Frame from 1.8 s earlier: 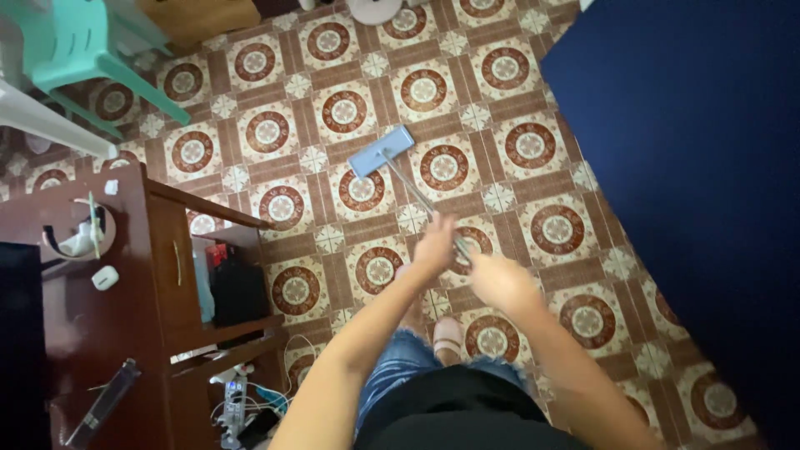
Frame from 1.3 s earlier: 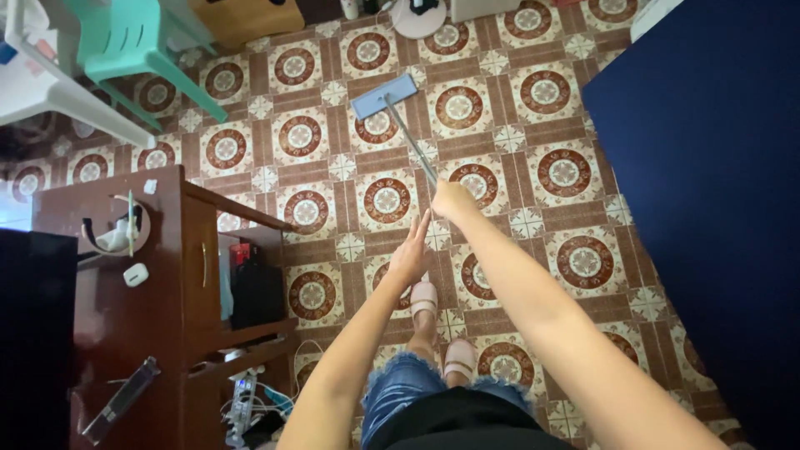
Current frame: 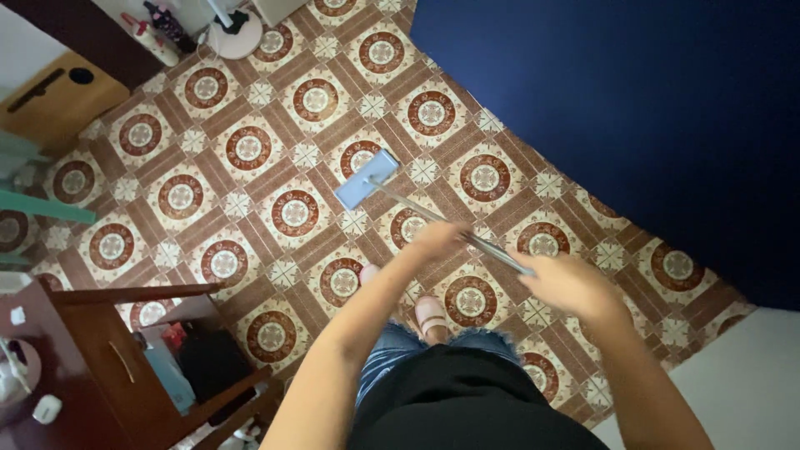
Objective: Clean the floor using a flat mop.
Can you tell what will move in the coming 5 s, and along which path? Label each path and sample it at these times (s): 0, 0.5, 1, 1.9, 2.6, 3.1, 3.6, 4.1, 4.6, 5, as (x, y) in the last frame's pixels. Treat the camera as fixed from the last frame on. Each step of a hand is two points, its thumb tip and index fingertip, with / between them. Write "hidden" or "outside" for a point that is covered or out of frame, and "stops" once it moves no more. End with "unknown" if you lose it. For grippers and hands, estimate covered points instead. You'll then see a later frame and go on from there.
flat mop with blue head and metal handle: (422, 211) (348, 147) (380, 141) (463, 202) (400, 50) outside outside outside outside outside
left hand: (466, 244)/(473, 239) (370, 222)/(366, 184) (400, 232)/(394, 197) (498, 245)/(498, 236) (430, 106)/(444, 71) (425, 39)/outside (473, 9)/outside outside outside outside
right hand: (525, 279)/(515, 253) (383, 192)/(387, 193) (434, 200)/(436, 184) (569, 290)/(546, 264) (443, 104)/(434, 92) outside outside outside outside outside

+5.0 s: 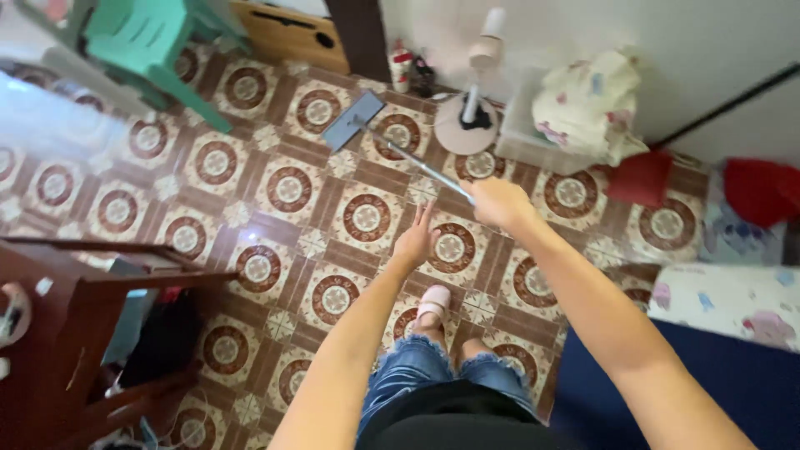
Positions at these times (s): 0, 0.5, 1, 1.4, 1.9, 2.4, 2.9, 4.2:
flat mop with blue head and metal handle: (402, 153) (390, 145) (532, 213) (482, 202) (332, 147) (304, 134) (416, 188) (210, 219)
left hand: (439, 232)/(430, 197) (435, 220)/(420, 182) (578, 240)/(580, 212) (521, 220)/(519, 214) (403, 192)/(364, 176) (392, 219)/(355, 203) (484, 192)/(473, 177) (335, 275)/(295, 259)
right hand: (483, 206)/(460, 183) (467, 209)/(450, 187) (744, 261)/(684, 221) (635, 239)/(602, 215) (395, 172)/(393, 163) (386, 153)/(368, 143) (566, 177)/(523, 165) (271, 214)/(267, 210)

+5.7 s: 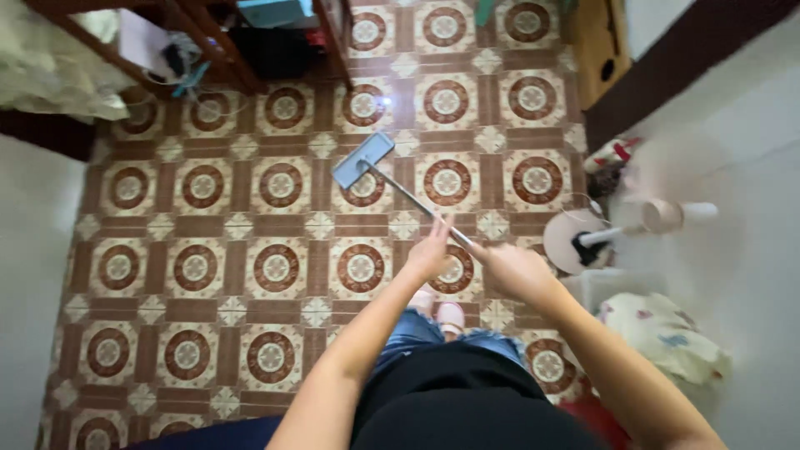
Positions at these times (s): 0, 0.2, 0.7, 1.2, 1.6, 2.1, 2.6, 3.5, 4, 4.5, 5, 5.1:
flat mop with blue head and metal handle: (412, 199) (368, 161) (374, 184) (467, 259) (468, 204) (454, 168) (489, 200) (484, 170) (489, 151) (491, 162) (525, 153) (542, 157)
left hand: (447, 259)/(446, 213) (411, 240)/(397, 195) (396, 264)/(388, 223) (443, 270)/(444, 229) (453, 218)/(441, 190) (437, 192)/(441, 181) (495, 168)/(499, 157) (476, 205)/(474, 196) (504, 161)/(503, 145) (516, 174)/(512, 175) (539, 175)/(534, 167) (544, 191)/(539, 182)
right hand: (493, 268)/(471, 247) (422, 207)/(418, 203) (450, 241)/(431, 224) (595, 315)/(568, 284) (539, 169)/(553, 167) (465, 222)/(475, 199) (473, 235)/(475, 226) (498, 121)/(500, 108) (535, 203)/(573, 202) (521, 232)/(532, 222) (511, 236)/(525, 205) (540, 240)/(548, 207)

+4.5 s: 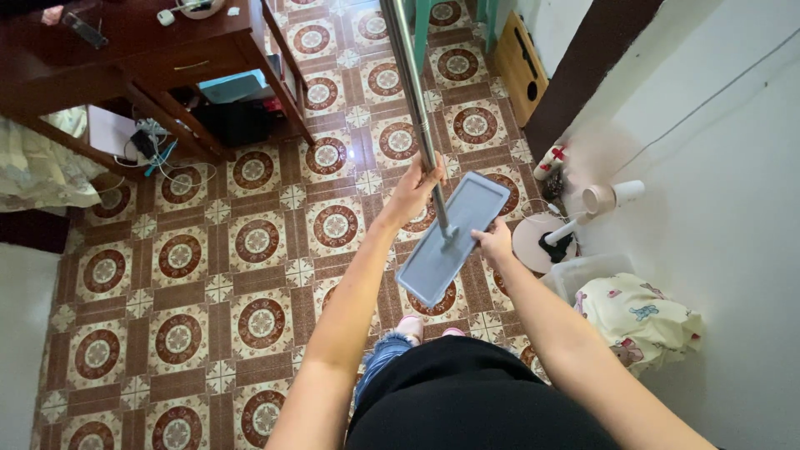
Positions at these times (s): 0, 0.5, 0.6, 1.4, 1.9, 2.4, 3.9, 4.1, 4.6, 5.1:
flat mop with blue head and metal handle: (430, 169) (455, 154) (469, 154) (645, 378) outside outside outside outside outside outside
left hand: (445, 169)/(443, 171) (465, 167)/(461, 162) (474, 181)/(468, 175) (580, 361)/(591, 350) outside outside outside outside unknown
right hand: (474, 231)/(483, 221) (462, 232)/(468, 202) (485, 229)/(484, 197) (690, 385)/(725, 389) outside outside outside outside outside outside

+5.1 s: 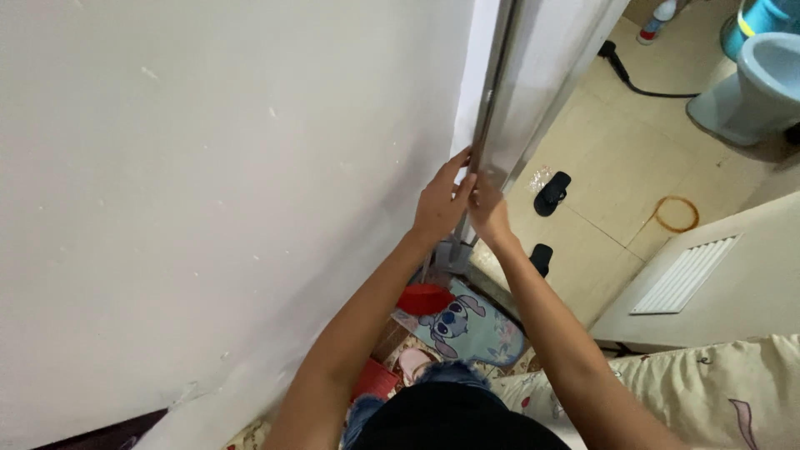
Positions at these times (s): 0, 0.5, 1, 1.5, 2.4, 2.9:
flat mop with blue head and metal handle: (476, 156) (468, 179) (462, 181) (464, 180) (474, 163) (474, 163)
left hand: (474, 177)/(469, 147) (467, 223)/(451, 190) (464, 228)/(438, 189) (461, 236)/(441, 203) (503, 233)/(501, 213) (582, 208)/(584, 189)
right hand: (468, 190)/(468, 172) (448, 220)/(451, 206) (451, 232)/(460, 234) (464, 246)/(464, 249) (505, 240)/(500, 238) (583, 215)/(574, 210)

